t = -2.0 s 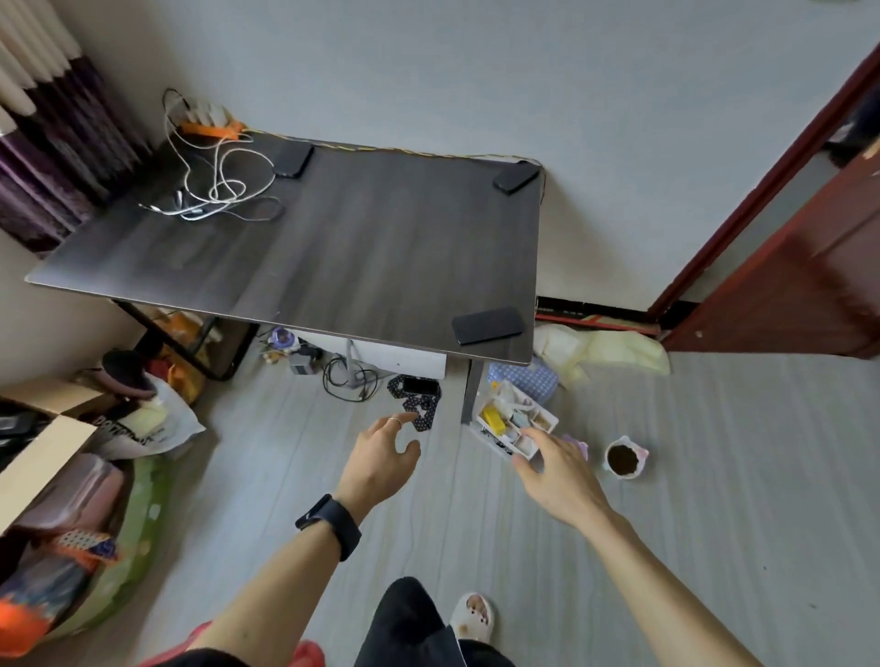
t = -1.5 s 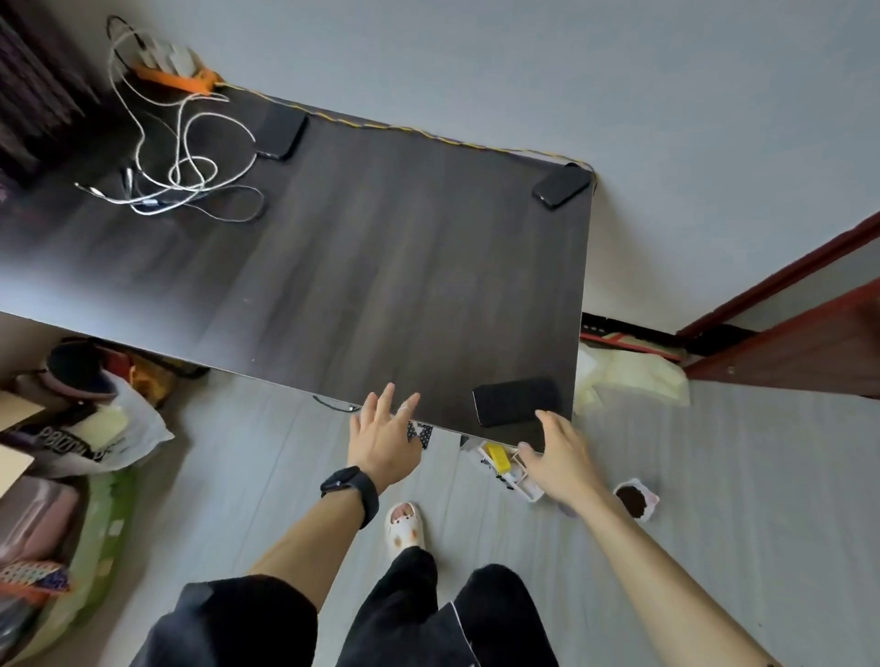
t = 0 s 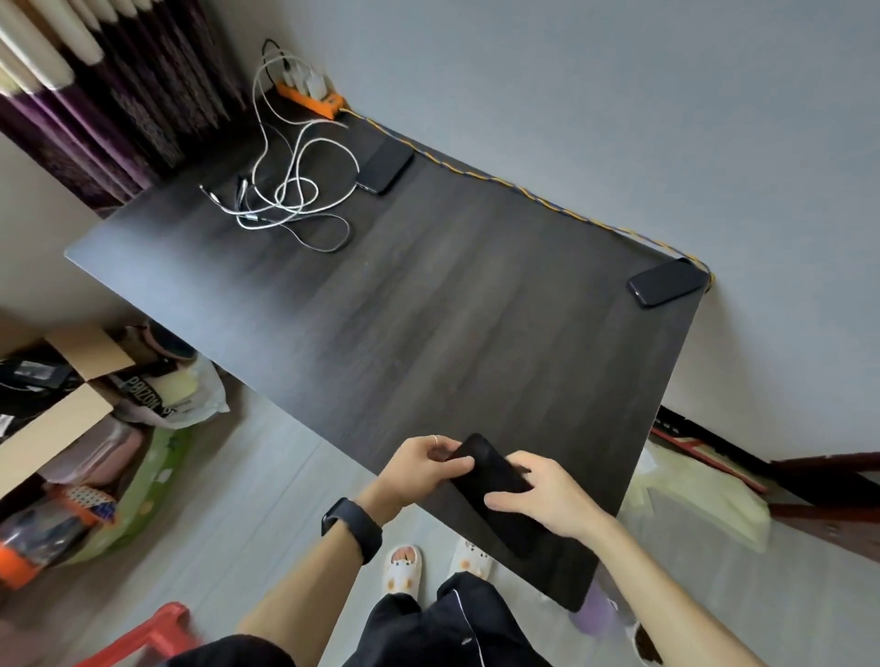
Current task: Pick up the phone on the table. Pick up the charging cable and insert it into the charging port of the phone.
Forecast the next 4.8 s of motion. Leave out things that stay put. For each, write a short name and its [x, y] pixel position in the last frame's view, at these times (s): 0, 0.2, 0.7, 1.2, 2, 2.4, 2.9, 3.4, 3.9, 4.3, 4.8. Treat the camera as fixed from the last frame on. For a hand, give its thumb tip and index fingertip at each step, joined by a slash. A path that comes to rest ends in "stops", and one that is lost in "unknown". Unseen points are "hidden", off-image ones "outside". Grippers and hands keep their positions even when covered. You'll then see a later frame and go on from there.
black smartphone with smudged screen: [492, 479] [469, 439] [364, 452] [134, 392] [70, 247] [85, 243] [64, 225] [71, 224] [33, 177] [14, 202] [18, 214]
dark multi-head charging cable: [316, 246] [316, 246] [316, 246] [316, 246] [316, 246] [316, 246] [316, 246] [314, 206] [188, 183] [189, 213] [250, 209]
left hand: [471, 458]/[468, 457] [436, 439]/[428, 439] [335, 471]/[339, 464] [122, 416]/[124, 414] [55, 261]/[65, 263] [64, 249]/[77, 257] [45, 234]/[43, 230] [48, 231]/[52, 230] [20, 192]/[24, 185] [7, 215]/[8, 208] [3, 227]/[9, 221]
right hand: [488, 497]/[493, 481] [499, 433]/[507, 422] [374, 406]/[368, 398] [259, 351]/[256, 348] [186, 233]/[190, 234] [198, 202]/[212, 195] [179, 251]/[182, 253] [174, 237]/[187, 234] [86, 72]/[93, 86] [129, 220]/[122, 227] [180, 252]/[217, 254]

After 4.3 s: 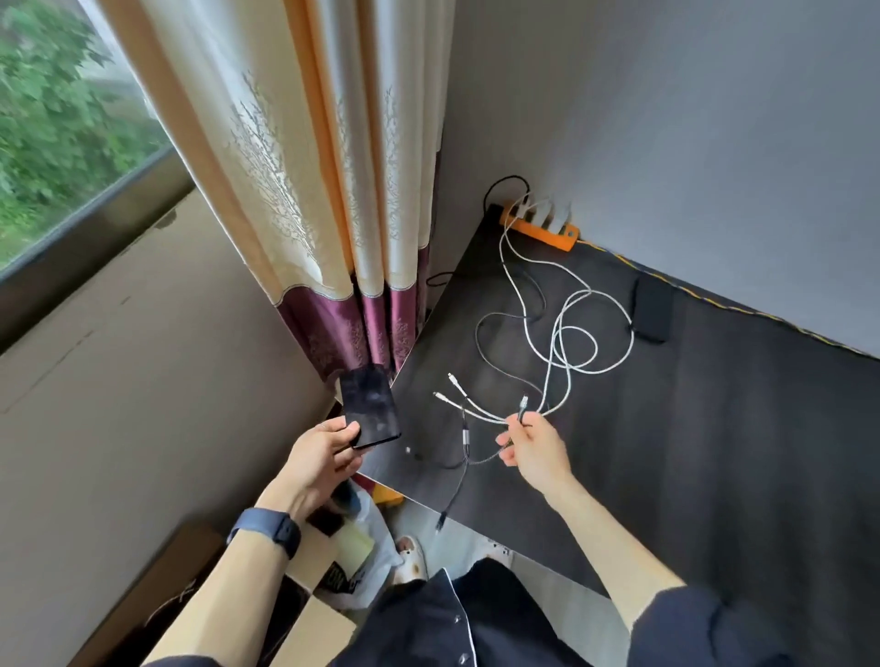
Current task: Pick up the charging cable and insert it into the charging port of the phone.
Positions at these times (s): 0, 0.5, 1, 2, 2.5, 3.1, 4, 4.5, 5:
black smartphone with smudged screen: [369, 406] [368, 419] [381, 409] [398, 425] [414, 404] [486, 364] [472, 376] stops
dark multi-head charging cable: [492, 364] [515, 335] [517, 338] [518, 342] stops
left hand: [360, 425]/[368, 417] [356, 440]/[366, 433] [369, 432]/[377, 424] [388, 447]/[387, 438] [403, 429]/[406, 422] [482, 387]/[472, 384] [481, 407]/[449, 373] [482, 419]/[432, 369] [464, 420]/[445, 361]
right hand: [513, 419]/[506, 428] [529, 432]/[564, 429] [506, 523]/[479, 498] [515, 532]/[493, 515] [488, 439]/[478, 419] [521, 427]/[519, 433] [514, 422]/[509, 442] [513, 433]/[510, 447] [525, 424]/[543, 422]

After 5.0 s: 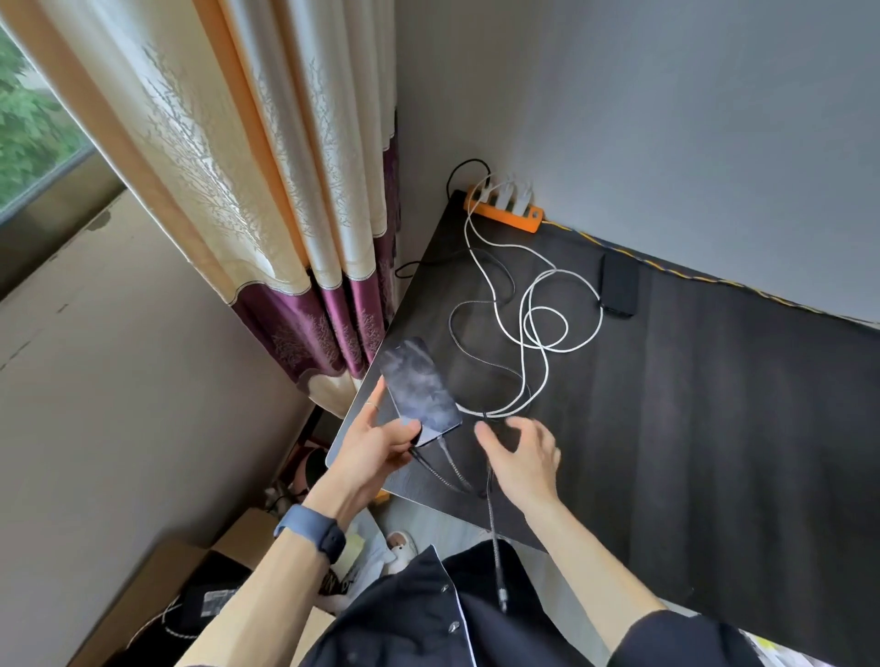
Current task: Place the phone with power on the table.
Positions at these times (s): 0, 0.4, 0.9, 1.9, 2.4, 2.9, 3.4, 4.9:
black smartphone with smudged screen: [419, 391] [370, 403] [323, 406] [337, 403] [371, 418] [375, 399] [375, 406] [385, 399]
dark multi-head charging cable: [465, 351] [479, 347] [436, 360] [374, 387] [427, 377] [422, 377] [421, 380] [430, 341]
left hand: [418, 430]/[394, 375] [364, 447]/[352, 381] [315, 448]/[297, 382] [316, 437]/[320, 389] [346, 447]/[356, 401] [380, 437]/[340, 395] [382, 443]/[343, 409] [551, 374]/[544, 354]
right hand: [478, 425]/[498, 421] [496, 367]/[487, 372] [437, 403]/[445, 424] [369, 465]/[389, 466] [429, 441]/[434, 456] [396, 428]/[405, 436] [399, 473]/[409, 460] [609, 402]/[608, 391]

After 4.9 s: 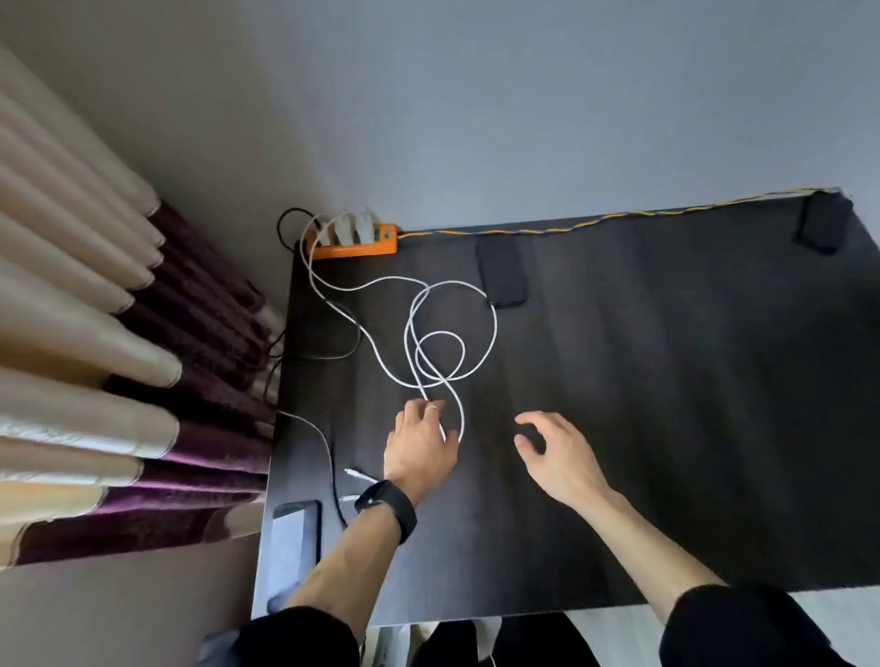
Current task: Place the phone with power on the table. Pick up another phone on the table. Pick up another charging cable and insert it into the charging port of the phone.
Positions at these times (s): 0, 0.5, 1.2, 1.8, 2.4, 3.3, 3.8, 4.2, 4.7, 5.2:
large black smartphone: [502, 270] [505, 262] [536, 275] [427, 496] [349, 628] [288, 603] [375, 540] [361, 553] [374, 556] [357, 544]
white charging cable: [417, 375] [417, 375] [417, 375] [417, 375] [417, 375] [416, 383] [433, 379] [436, 381] [437, 384] [431, 391]
white charging cable: [443, 375] [443, 375] [443, 375] [443, 375] [443, 375] [437, 382] [457, 386] [455, 387] [455, 393] [442, 407]
left hand: [450, 432]/[440, 405] [536, 296]/[508, 276] [543, 262]/[547, 280] [429, 524]/[436, 474] [322, 661]/[331, 629] [257, 646]/[257, 604] [348, 571]/[345, 534] [337, 587]/[334, 554] [347, 591]/[343, 553] [335, 583]/[340, 547]
right hand: [520, 437]/[517, 420] [582, 376]/[597, 332] [585, 376]/[601, 333] [447, 449]/[449, 459] [386, 549]/[387, 550] [426, 535]/[440, 523] [543, 511]/[548, 485] [531, 485]/[537, 465] [560, 485]/[563, 472] [492, 515]/[495, 483]

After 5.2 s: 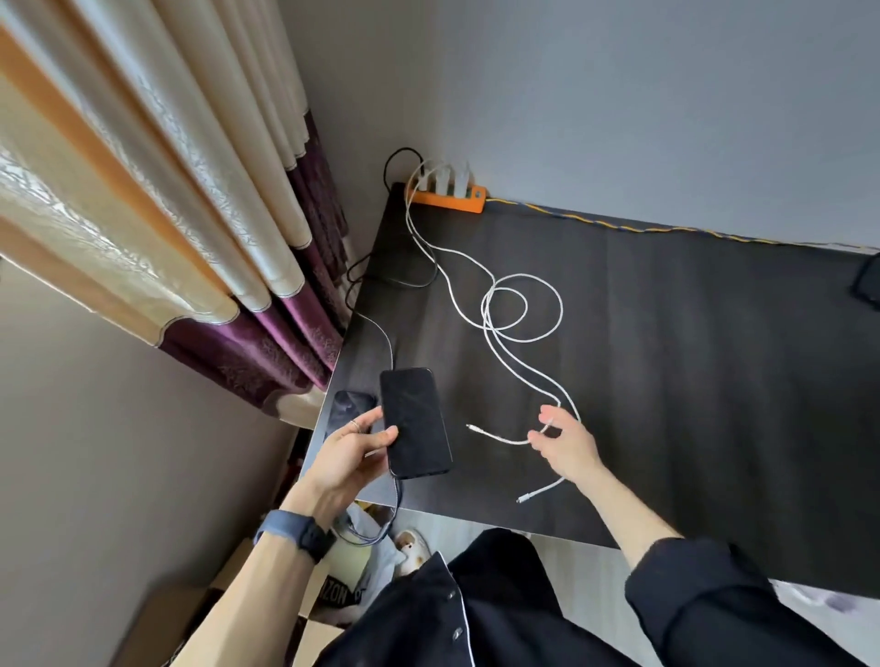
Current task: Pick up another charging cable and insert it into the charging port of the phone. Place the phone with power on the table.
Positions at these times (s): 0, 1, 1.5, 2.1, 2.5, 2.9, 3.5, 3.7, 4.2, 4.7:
large black smartphone: [415, 422] [394, 424] [444, 413] [454, 409] [453, 397] [453, 397] [431, 423] [428, 450] [431, 445] [424, 444]
white charging cable: [488, 333] [473, 336] [468, 333] [469, 335] [468, 333] [470, 332] [457, 347] stops
left hand: [400, 439]/[409, 413] [380, 439]/[377, 431] [432, 422]/[413, 405] [444, 424]/[418, 396] [444, 418]/[420, 375] [444, 414]/[417, 377] [413, 437]/[403, 395] [407, 460]/[409, 417] [448, 468]/[409, 428] [445, 470]/[407, 427]
right hand: [529, 437]/[535, 415] [468, 432]/[467, 440] [475, 449]/[470, 443] [484, 456]/[484, 472] [483, 457]/[482, 470] [485, 447]/[486, 460] [440, 506]/[458, 504] [483, 491]/[490, 471] [491, 537]/[475, 499] [484, 519]/[484, 489]

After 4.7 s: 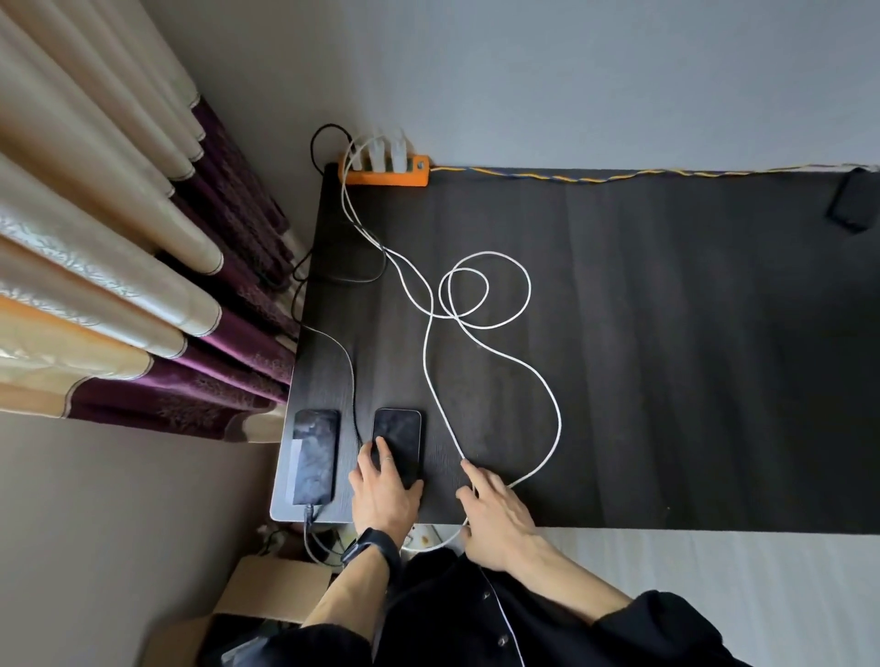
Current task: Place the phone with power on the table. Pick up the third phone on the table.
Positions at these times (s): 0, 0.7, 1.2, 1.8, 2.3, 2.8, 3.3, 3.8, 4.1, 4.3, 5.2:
black smartphone: [855, 199] [855, 199] [855, 199] [855, 199] [860, 192] outside outside [805, 508] [655, 506] [565, 531] [422, 488]
left hand: [420, 479]/[375, 438] [472, 438]/[463, 405] [753, 393]/[744, 362] [868, 299]/[852, 278] outside/[853, 191] outside outside [803, 528]/[772, 496] [657, 548]/[638, 510] [566, 554]/[552, 549] [439, 510]/[432, 511]
right hand: [465, 524]/[463, 491] [544, 478]/[540, 450] [837, 428]/[833, 405] outside outside outside outside [873, 523]/[855, 498] [702, 480]/[681, 457] [590, 474]/[568, 465] [506, 513]/[505, 514]

